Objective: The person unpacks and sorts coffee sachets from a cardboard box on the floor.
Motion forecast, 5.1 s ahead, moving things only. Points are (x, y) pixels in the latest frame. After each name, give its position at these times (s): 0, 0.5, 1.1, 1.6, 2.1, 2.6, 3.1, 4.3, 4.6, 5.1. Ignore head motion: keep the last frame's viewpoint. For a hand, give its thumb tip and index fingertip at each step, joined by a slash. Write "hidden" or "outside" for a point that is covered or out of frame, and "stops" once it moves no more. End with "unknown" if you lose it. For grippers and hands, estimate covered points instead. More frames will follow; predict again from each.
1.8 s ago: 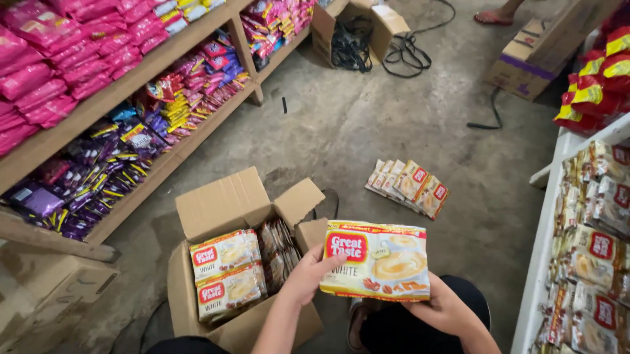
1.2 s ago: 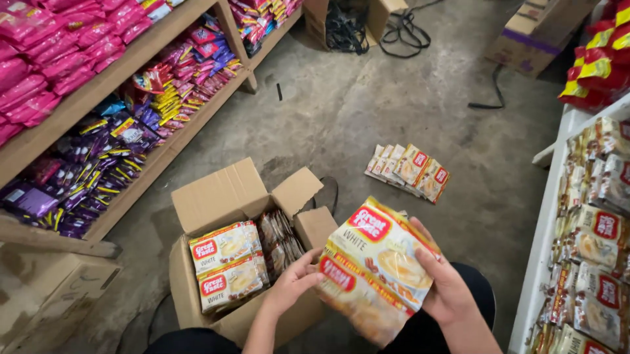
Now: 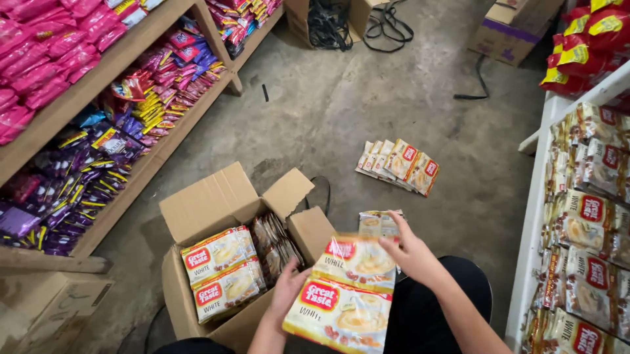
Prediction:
strip of Great Taste White coffee sachets: (345, 293) (339, 297) (355, 270) (345, 260) (358, 261) (357, 283) (350, 317) (380, 291) (378, 267) (376, 290)
left hand: (308, 267)/(324, 270) (306, 284)/(307, 240) (335, 288)/(328, 264) (325, 268)/(316, 256) (332, 244)/(326, 237) (300, 264)/(327, 271) (328, 295)/(350, 296) (355, 328)/(362, 282) (348, 320)/(339, 258) (357, 317)/(339, 267)
right hand: (385, 241)/(389, 215) (398, 257)/(364, 266) (375, 276)/(366, 262) (418, 287)/(407, 232) (374, 274)/(372, 252) (382, 298)/(375, 279) outside/(369, 351) (410, 269)/(391, 264) (404, 305)/(403, 276) (411, 322)/(409, 280)

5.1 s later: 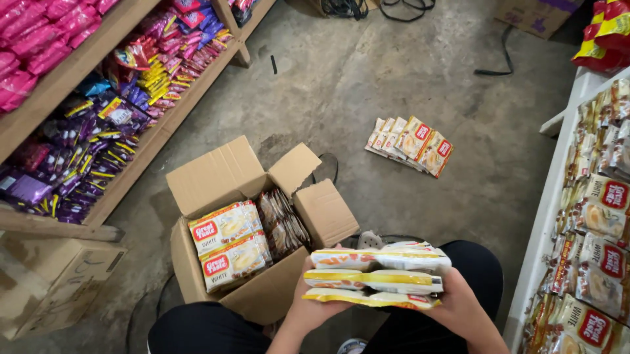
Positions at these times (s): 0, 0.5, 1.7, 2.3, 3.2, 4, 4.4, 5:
strip of Great Taste White coffee sachets: (377, 275) (332, 268) (339, 269) (286, 209) (326, 140) (324, 136) (300, 156) (293, 152)
left hand: (356, 301)/(340, 252) (281, 269)/(287, 244) (307, 243)/(296, 233) (207, 217)/(200, 206) (273, 258)/(267, 245) (291, 255)/(291, 241) (298, 259)/(299, 240) (271, 264)/(278, 263)
right hand: (411, 309)/(411, 267) (445, 272)/(404, 229) (355, 263)/(352, 254) (290, 202)/(288, 195) (332, 147)/(329, 138) (332, 145)/(330, 138) (308, 164)/(306, 154) (300, 162)/(298, 151)

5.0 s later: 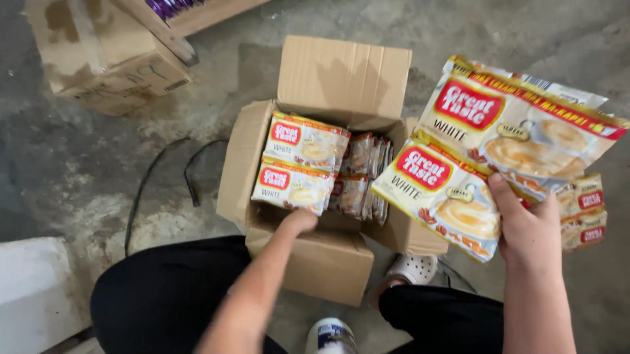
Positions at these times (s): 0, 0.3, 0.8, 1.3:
strip of Great Taste White coffee sachets: (497, 157) (505, 156) (494, 150) (346, 230)
left hand: (325, 213)/(330, 214) (280, 204)/(291, 187) (272, 189)/(294, 167) (305, 273)/(306, 237)
right hand: (494, 180)/(502, 161) (505, 178)/(514, 159) (493, 179)/(499, 165) (393, 245)/(367, 214)

